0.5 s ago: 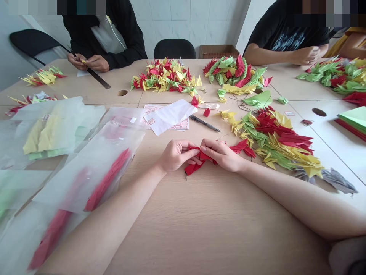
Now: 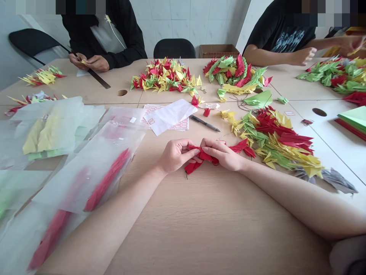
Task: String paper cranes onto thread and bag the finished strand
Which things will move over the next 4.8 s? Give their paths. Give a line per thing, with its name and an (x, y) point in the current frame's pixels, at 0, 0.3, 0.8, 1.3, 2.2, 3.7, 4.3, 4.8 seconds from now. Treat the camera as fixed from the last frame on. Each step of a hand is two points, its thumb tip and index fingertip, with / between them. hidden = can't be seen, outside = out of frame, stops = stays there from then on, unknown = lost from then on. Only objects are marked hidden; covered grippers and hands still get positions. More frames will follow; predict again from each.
left hand: (203, 151)/(200, 153) (204, 154)/(201, 155) (203, 152)/(200, 155) (204, 156)/(200, 156) (205, 158)/(201, 158) (202, 153)/(200, 158) (198, 146)/(198, 153) (200, 149)/(199, 152)
right hand: (201, 148)/(207, 156) (201, 153)/(207, 159) (201, 152)/(206, 158) (200, 149)/(205, 158) (199, 156)/(205, 161) (201, 157)/(206, 160) (201, 153)/(204, 154) (203, 145)/(204, 150)

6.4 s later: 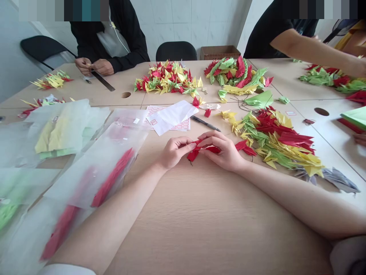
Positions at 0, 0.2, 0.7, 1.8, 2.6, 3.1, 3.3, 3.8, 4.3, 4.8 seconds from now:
left hand: (197, 144)/(198, 151) (198, 145)/(197, 152) (199, 148)/(197, 152) (199, 151)/(196, 156) (202, 152)/(198, 155) (202, 152)/(198, 154) (201, 150)/(197, 153) (201, 150)/(197, 153) (194, 146)/(198, 147) (203, 152)/(201, 153)
right hand: (203, 150)/(199, 148) (203, 149)/(200, 152) (201, 148)/(200, 150) (199, 152)/(201, 151) (200, 150)/(206, 144) (200, 146)/(206, 144) (200, 147)/(207, 145) (200, 149)/(206, 144) (202, 149)/(206, 146) (204, 150)/(201, 150)

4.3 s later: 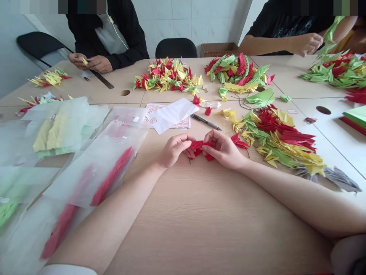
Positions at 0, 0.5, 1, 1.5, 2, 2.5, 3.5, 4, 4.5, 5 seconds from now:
strand of red paper cranes: (202, 147) (205, 149) (203, 148) (203, 147) (205, 148) (206, 151) (206, 154) (205, 154) (204, 155) (203, 149)
left hand: (195, 145)/(199, 146) (204, 151)/(201, 152) (204, 151)/(202, 150) (205, 149)/(202, 149) (206, 147)/(204, 148) (207, 151)/(203, 150) (205, 150)/(204, 152) (205, 149)/(203, 152) (203, 148)/(201, 154) (200, 142)/(198, 149)
right hand: (202, 148)/(206, 144) (205, 148)/(201, 149) (204, 146)/(201, 145) (206, 146)/(202, 145) (207, 147)/(202, 145) (205, 144)/(208, 150) (202, 149)/(208, 157) (202, 149)/(207, 156) (201, 151)/(206, 157) (204, 145)/(206, 150)

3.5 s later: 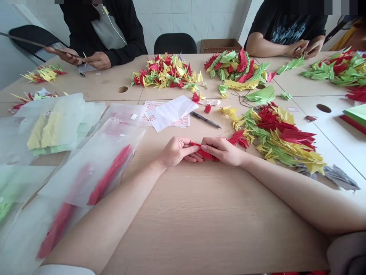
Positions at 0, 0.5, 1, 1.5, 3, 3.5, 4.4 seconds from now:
strand of red paper cranes: (205, 153) (204, 153) (203, 154) (202, 147) (202, 149) (202, 151) (205, 145)
left hand: (205, 148)/(203, 151) (204, 147)/(203, 151) (202, 147)/(200, 153) (199, 140)/(197, 147) (201, 143)/(200, 150) (203, 148)/(200, 150) (190, 138)/(196, 139)
right hand: (201, 148)/(208, 156) (201, 147)/(207, 155) (200, 149)/(205, 155) (203, 143)/(205, 148) stops

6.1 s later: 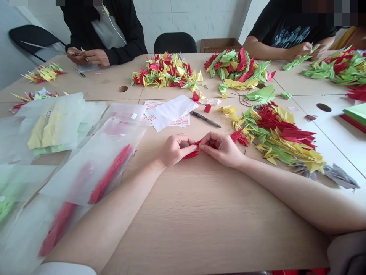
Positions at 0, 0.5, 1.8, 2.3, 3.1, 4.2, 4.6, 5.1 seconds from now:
left hand: (199, 146)/(196, 152) (199, 148)/(197, 152) (194, 138)/(192, 152) (187, 134)/(181, 148) (196, 140)/(196, 146) (197, 144)/(199, 149) (200, 146)/(198, 145) (201, 146)/(198, 145)
right hand: (200, 148)/(201, 147) (200, 147)/(206, 144) (203, 147)/(201, 144) (206, 142)/(206, 144) (206, 147)/(202, 146) (205, 146)/(204, 146) (206, 144)/(204, 145) (206, 142)/(202, 144)

